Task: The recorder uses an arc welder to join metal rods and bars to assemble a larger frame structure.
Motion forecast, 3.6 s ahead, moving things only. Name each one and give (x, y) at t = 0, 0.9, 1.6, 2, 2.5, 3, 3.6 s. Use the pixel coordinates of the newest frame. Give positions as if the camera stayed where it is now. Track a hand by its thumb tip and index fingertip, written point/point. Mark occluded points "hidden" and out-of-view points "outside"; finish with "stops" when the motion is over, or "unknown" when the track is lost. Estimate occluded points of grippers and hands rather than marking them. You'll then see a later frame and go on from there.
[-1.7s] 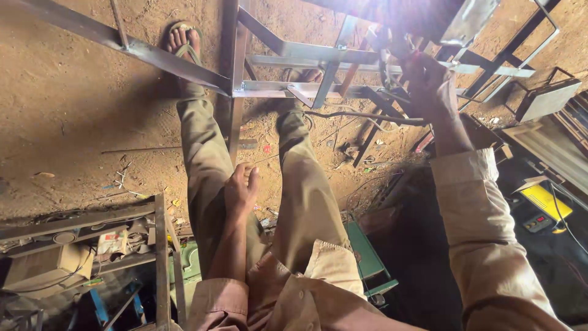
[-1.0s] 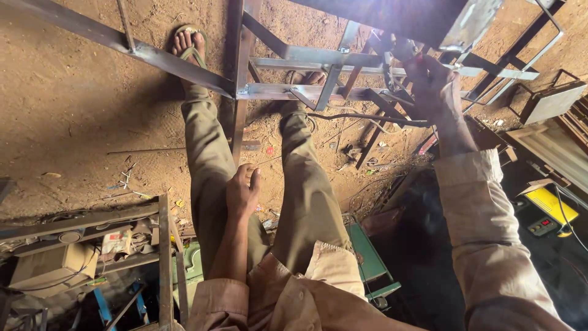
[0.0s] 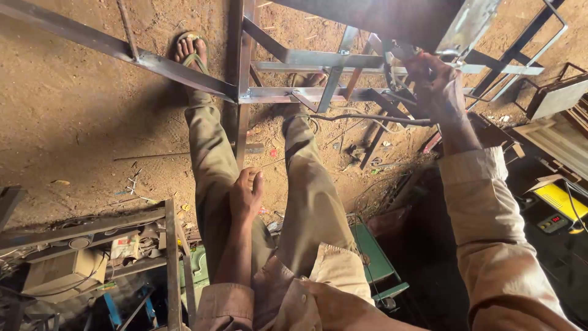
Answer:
red-handled welding electrode holder: (406, 53) (413, 60) (415, 62) (411, 52) (408, 49) (398, 200) (336, 293)
left hand: (260, 173)/(255, 170) (261, 173)/(255, 169) (261, 172)/(256, 170) (260, 170)/(256, 168) (259, 170)/(254, 166) (148, 202)/(140, 199) (87, 216)/(68, 205)
right hand: (417, 57)/(409, 61) (414, 61)/(420, 83) (417, 62)/(413, 62) (413, 59)/(410, 59) (411, 76)/(414, 70) (379, 224)/(393, 222) (326, 299)/(321, 293)

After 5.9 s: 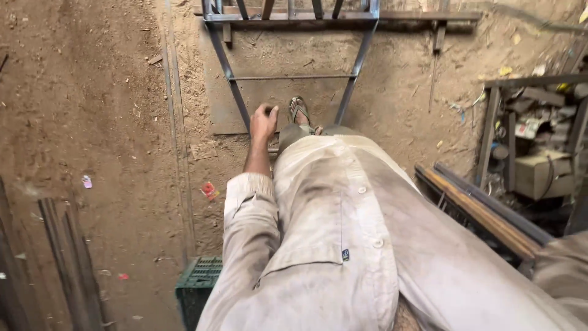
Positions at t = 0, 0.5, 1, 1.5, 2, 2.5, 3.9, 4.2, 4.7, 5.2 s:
red-handled welding electrode holder: hidden hidden hidden (396, 102) (356, 69) (344, 60) (338, 64) (335, 71) (340, 59) (341, 57)
left hand: (276, 107)/(272, 107) (238, 137)/(235, 140) (207, 85)/(204, 87) (307, 60)/(299, 59) (317, 6)/(318, 5) outside/(323, 1) stops

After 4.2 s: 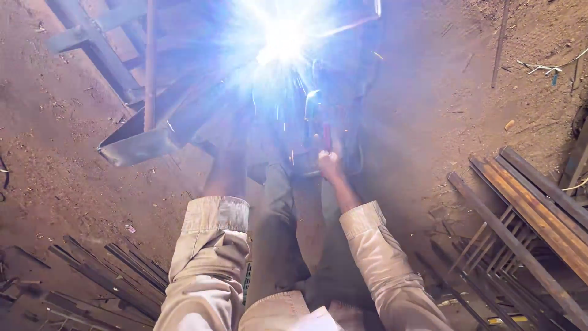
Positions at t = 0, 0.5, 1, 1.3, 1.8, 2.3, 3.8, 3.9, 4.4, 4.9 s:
red-handled welding electrode holder: (322, 112) (320, 111) (320, 111) (320, 109) (322, 107) (324, 105) (326, 102) (326, 100) stops
right hand: (320, 142)/(326, 131) (315, 136)/(319, 129) (314, 136)/(318, 130) (314, 137)/(318, 130) (318, 134)/(321, 128) (320, 131)/(326, 121) (322, 126)/(328, 113) stops

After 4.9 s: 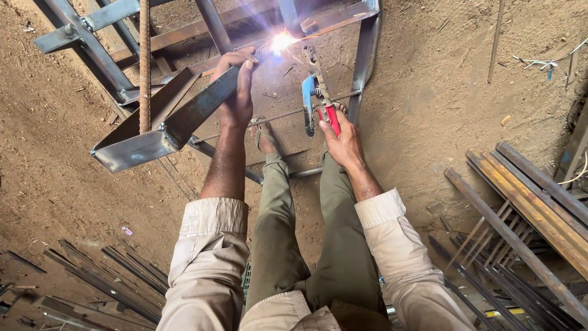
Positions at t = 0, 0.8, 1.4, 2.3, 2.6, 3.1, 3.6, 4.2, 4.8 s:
red-handled welding electrode holder: (323, 96) (322, 95) (317, 90) (289, 196) (175, 176) (169, 140) stops
left hand: (249, 62)/(251, 65) (250, 62)/(251, 65) (251, 63)/(251, 66) (248, 208)/(233, 199) (261, 241)/(240, 232) (250, 237)/(232, 230) stops
right hand: (322, 122)/(327, 111) (321, 121)/(330, 106) (317, 118)/(330, 101) (301, 215)/(306, 191) (194, 201)/(186, 174) (183, 162)/(181, 135) (185, 161)/(181, 135) (182, 160)/(179, 135) (186, 160)/(184, 133)

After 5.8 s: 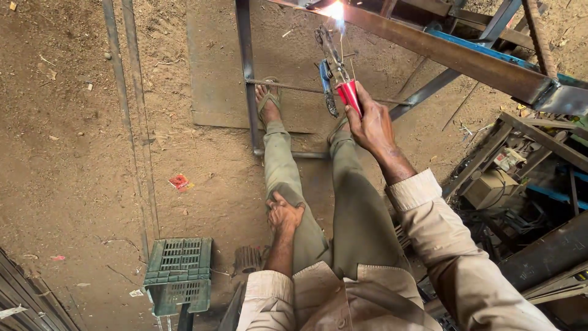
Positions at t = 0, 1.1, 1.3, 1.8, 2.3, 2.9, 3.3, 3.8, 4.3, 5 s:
red-handled welding electrode holder: (340, 74) (340, 73) (340, 73) (343, 71) (344, 68) (345, 67) (345, 65) (355, 56) (364, 91) (349, 97)
left hand: (302, 204)/(272, 192) (302, 203)/(273, 192) (302, 204)/(273, 192) (303, 203)/(273, 191) (303, 202)/(274, 191) (302, 202)/(273, 191) (296, 203)/(268, 188) (290, 191)/(274, 177) (337, 126)/(330, 108) (341, 90)/(338, 89)
right hand: (349, 108)/(359, 79) (349, 107)/(360, 78) (350, 106)/(359, 78) (352, 105)/(361, 78) (354, 102)/(363, 76) (355, 100)/(362, 75) (357, 98)/(362, 76) (368, 90)/(366, 68) (381, 116)/(385, 92) (362, 109)/(368, 92)

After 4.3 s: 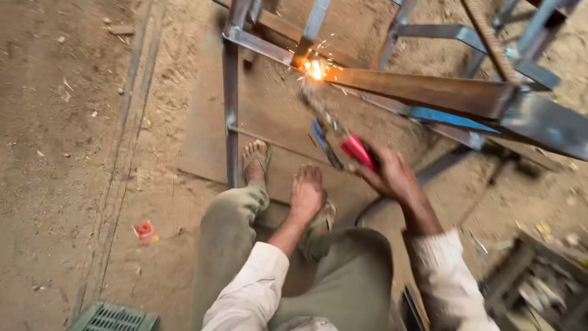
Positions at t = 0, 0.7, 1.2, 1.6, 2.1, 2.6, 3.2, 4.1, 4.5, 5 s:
red-handled welding electrode holder: (337, 133) (332, 154) (328, 154) (333, 152) (338, 146) stops
left hand: (319, 186)/(315, 166) (335, 159)/(333, 158) (334, 159)/(332, 160) (336, 155)/(334, 159) (336, 153)/(333, 160) (331, 161)/(326, 165) (331, 165)/(329, 165) (332, 162)/(330, 160) stops
right hand: (355, 164)/(361, 139) (346, 169)/(353, 151) (340, 171)/(346, 157) (344, 167)/(348, 156) (348, 162)/(353, 151) stops

